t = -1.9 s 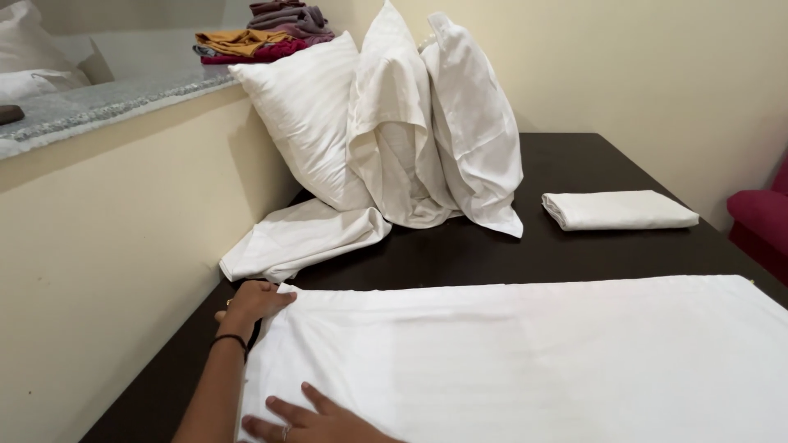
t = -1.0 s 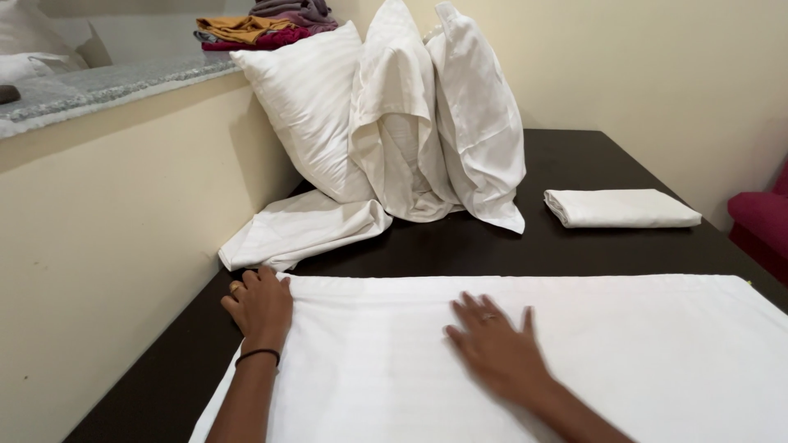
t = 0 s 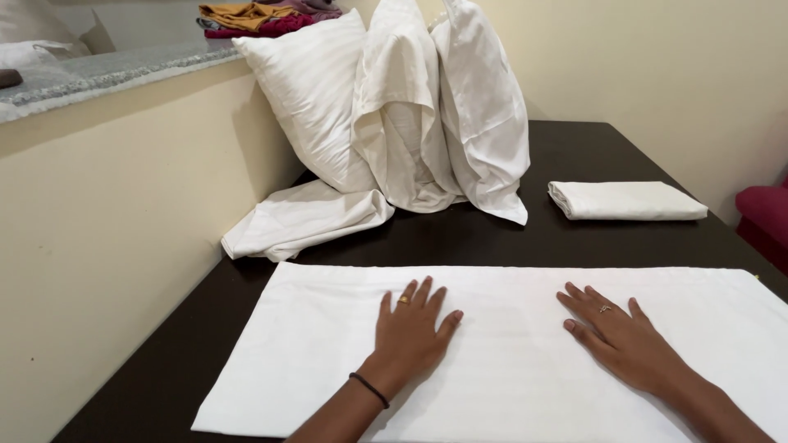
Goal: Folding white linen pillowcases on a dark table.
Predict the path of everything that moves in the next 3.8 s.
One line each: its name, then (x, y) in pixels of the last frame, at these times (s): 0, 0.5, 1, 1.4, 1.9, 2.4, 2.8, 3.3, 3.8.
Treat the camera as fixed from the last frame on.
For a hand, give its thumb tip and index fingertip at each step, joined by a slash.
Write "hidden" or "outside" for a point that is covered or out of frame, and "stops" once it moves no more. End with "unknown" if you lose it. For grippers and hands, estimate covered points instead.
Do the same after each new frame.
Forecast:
left hand: (459, 317)/(445, 289) (396, 303)/(370, 301) (312, 287)/(284, 275) (390, 283)/(371, 277) (450, 319)/(429, 293) (324, 290)/(311, 301) (425, 306)/(413, 280) (397, 299)/(366, 303) (326, 292)/(303, 299)

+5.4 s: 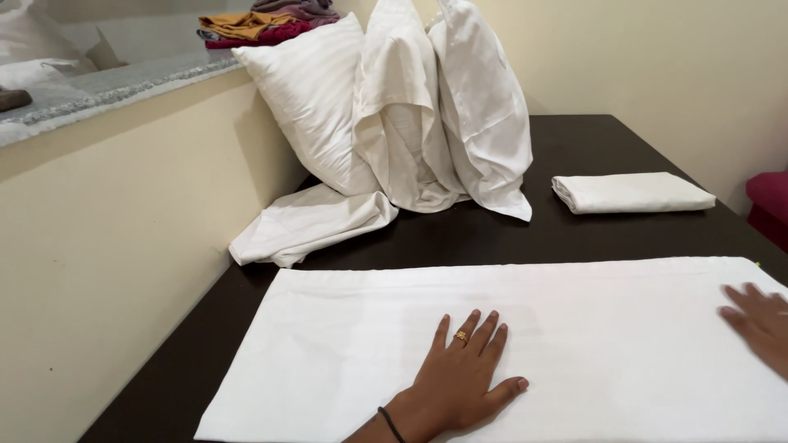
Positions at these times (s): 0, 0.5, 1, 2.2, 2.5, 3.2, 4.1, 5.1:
flat white linen pillowcase: (524, 341) (524, 343) (522, 341) (519, 323) (517, 325) (516, 359) stops
left hand: (522, 383)/(500, 328) (522, 384)/(498, 330) (522, 383)/(498, 327) (500, 361)/(498, 331) (499, 358)/(498, 329) (510, 371)/(491, 364) (442, 319)/(435, 288) (523, 441)/(528, 421)
right hand: (712, 314)/(731, 288) (642, 327)/(655, 299) (549, 398)/(545, 342) (615, 330)/(631, 299) (655, 317)/(677, 293) (674, 327)/(695, 302) (705, 329)/(730, 304) (535, 436)/(514, 379)

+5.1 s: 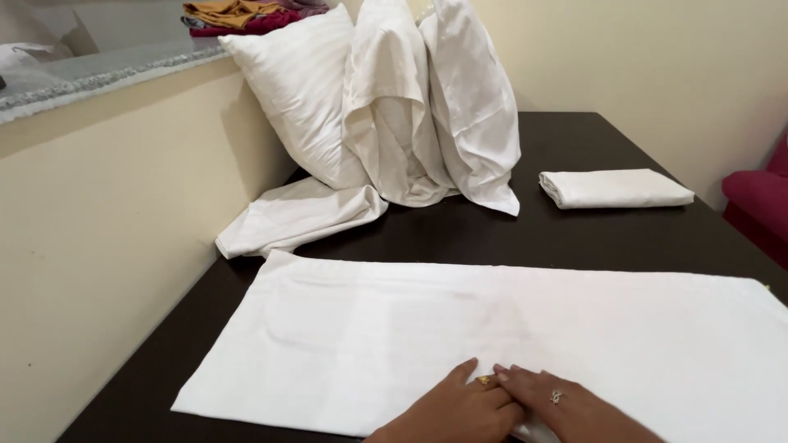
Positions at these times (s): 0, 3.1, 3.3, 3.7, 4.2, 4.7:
flat white linen pillowcase: (502, 345) (503, 339) (515, 333) (506, 335) stops
left hand: (511, 428)/(516, 409) (199, 230)/(187, 247) (305, 265)/(281, 235) (503, 374)/(492, 323) (493, 374)/(482, 324) (492, 375)/(480, 325)

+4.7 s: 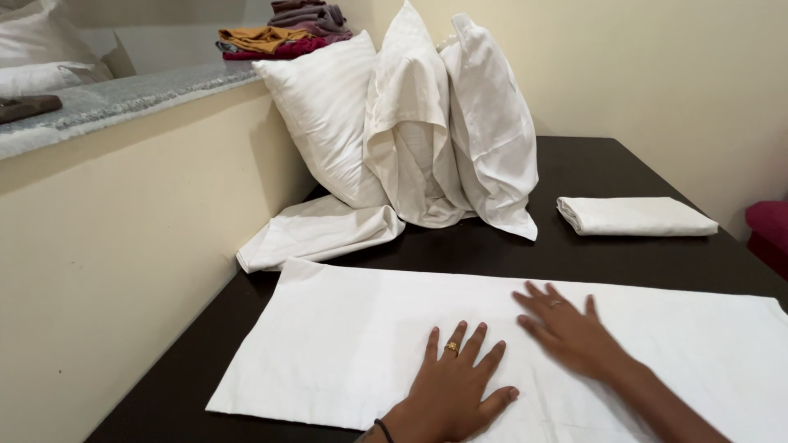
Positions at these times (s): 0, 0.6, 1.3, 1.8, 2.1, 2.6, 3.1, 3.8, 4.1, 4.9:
flat white linen pillowcase: (527, 353) (523, 356) (526, 360) (523, 354) (543, 359) (557, 367) (539, 358) (519, 343) stops
left hand: (513, 395)/(500, 344) (515, 393)/(501, 345) (516, 396)/(502, 348) (437, 332)/(419, 295) (354, 303)/(335, 276) (441, 335)/(424, 300) (423, 327)/(411, 296) outside/(522, 369) outside/(523, 371) (539, 440)/(524, 373)
right hand: (522, 322)/(514, 298) (664, 324)/(669, 306) (706, 330)/(733, 320) (597, 333)/(615, 307) (628, 343)/(640, 315) (646, 352)/(662, 326) (606, 370)/(622, 355) (552, 413)/(542, 363) (587, 389)/(581, 346) (700, 353)/(721, 333)

